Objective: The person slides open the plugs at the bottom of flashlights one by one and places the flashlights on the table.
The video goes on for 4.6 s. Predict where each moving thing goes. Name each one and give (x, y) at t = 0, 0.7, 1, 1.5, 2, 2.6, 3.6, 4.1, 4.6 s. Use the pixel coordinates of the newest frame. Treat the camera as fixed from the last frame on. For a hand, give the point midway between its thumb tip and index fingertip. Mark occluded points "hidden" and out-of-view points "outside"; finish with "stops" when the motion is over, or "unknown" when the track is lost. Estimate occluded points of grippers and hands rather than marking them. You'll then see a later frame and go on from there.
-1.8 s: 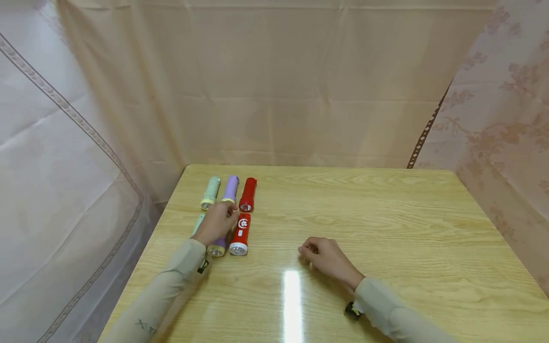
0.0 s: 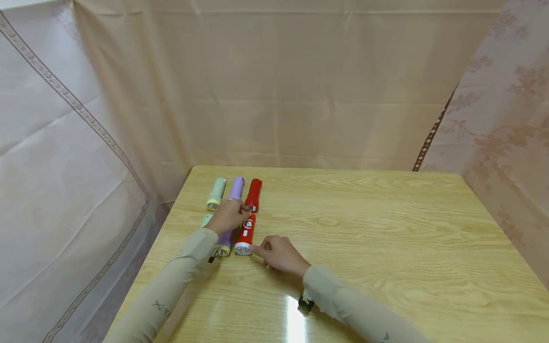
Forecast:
red flashlight with white rim and logo: (246, 234) (248, 234) (249, 235) (250, 236) (251, 238) (251, 231) (257, 230) (263, 232) (271, 234)
left hand: (250, 214) (252, 216) (253, 217) (255, 221) (256, 219) (252, 212) (255, 210) (262, 212) (267, 213)
right hand: (256, 252) (253, 250) (250, 249) (252, 251) (253, 252) (254, 242) (260, 242) (267, 245) (275, 246)

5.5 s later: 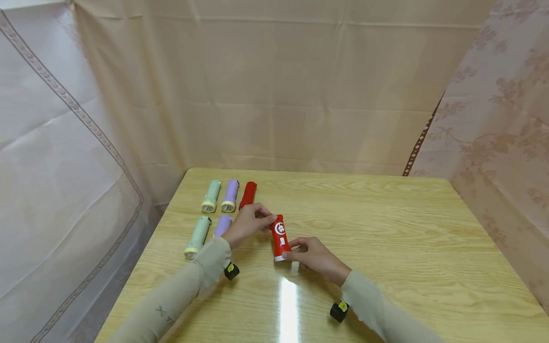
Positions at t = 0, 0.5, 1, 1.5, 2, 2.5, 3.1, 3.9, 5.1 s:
red flashlight with white rim and logo: (280, 237) (289, 241) (296, 243) (305, 243) (311, 245) (315, 247) (316, 246) (320, 243) (324, 256)
left hand: (276, 218) (285, 220) (291, 223) (299, 223) (304, 224) (310, 226) (313, 226) (319, 227) (324, 248)
right hand: (285, 250) (295, 253) (301, 255) (310, 255) (316, 256) (320, 258) (321, 259) (321, 254) (323, 261)

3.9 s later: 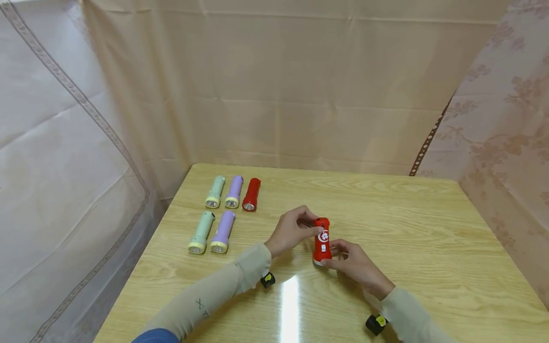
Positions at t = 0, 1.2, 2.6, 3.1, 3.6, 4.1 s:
red flashlight with white rim and logo: (323, 242) (326, 255) stops
left hand: (322, 226) (326, 247) (328, 241) stops

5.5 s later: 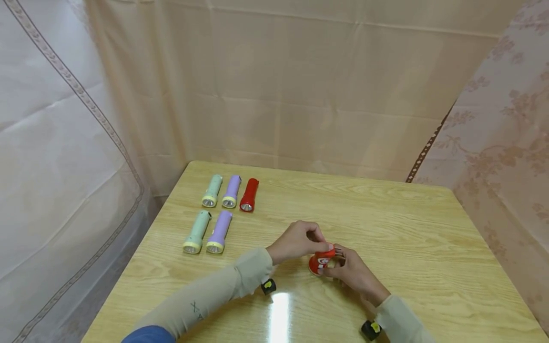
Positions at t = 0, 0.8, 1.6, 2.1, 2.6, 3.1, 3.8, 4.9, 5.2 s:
red flashlight with white rim and logo: (321, 261) (319, 260) (319, 252) (316, 248) (314, 247) (314, 248) (317, 247) (330, 239) (334, 237)
left hand: (328, 247) (326, 247) (323, 232) (319, 228) (317, 226) (316, 227) (318, 225) (330, 218) (335, 217)
right hand: (321, 258) (319, 262) (320, 262) (319, 261) (317, 260) (316, 263) (319, 262) (331, 252) (337, 250)

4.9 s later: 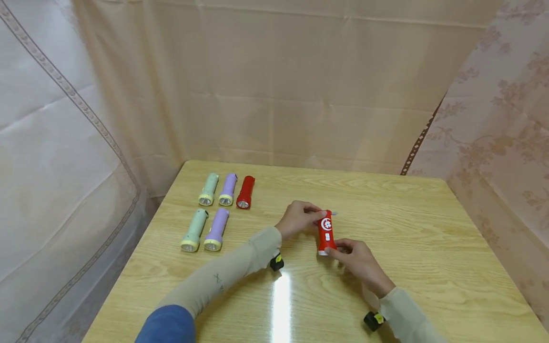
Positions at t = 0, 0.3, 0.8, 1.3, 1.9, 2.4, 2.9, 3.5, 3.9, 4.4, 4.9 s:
red flashlight with white rim and logo: (326, 233) (331, 231) (339, 227) (349, 224) (357, 221) (366, 219) (373, 218) (378, 215) stops
left hand: (326, 213) (330, 211) (339, 208) (348, 206) (355, 205) (362, 203) (369, 203) (374, 201) stops
right hand: (328, 246) (333, 244) (342, 241) (350, 238) (360, 238) (369, 234) (375, 234) (380, 231) stops

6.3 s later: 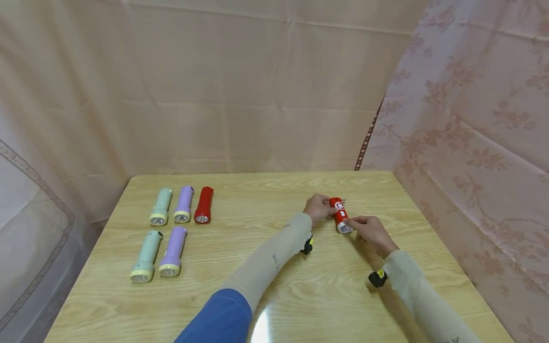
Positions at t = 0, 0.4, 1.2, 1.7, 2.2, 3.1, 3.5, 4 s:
left hand: (336, 206) (333, 208) (316, 213) (296, 219) (288, 229) (264, 241) (252, 236) (228, 219)
right hand: (346, 221) (349, 216) (336, 208) (319, 215) (302, 227) (285, 249) (279, 249) (267, 252)

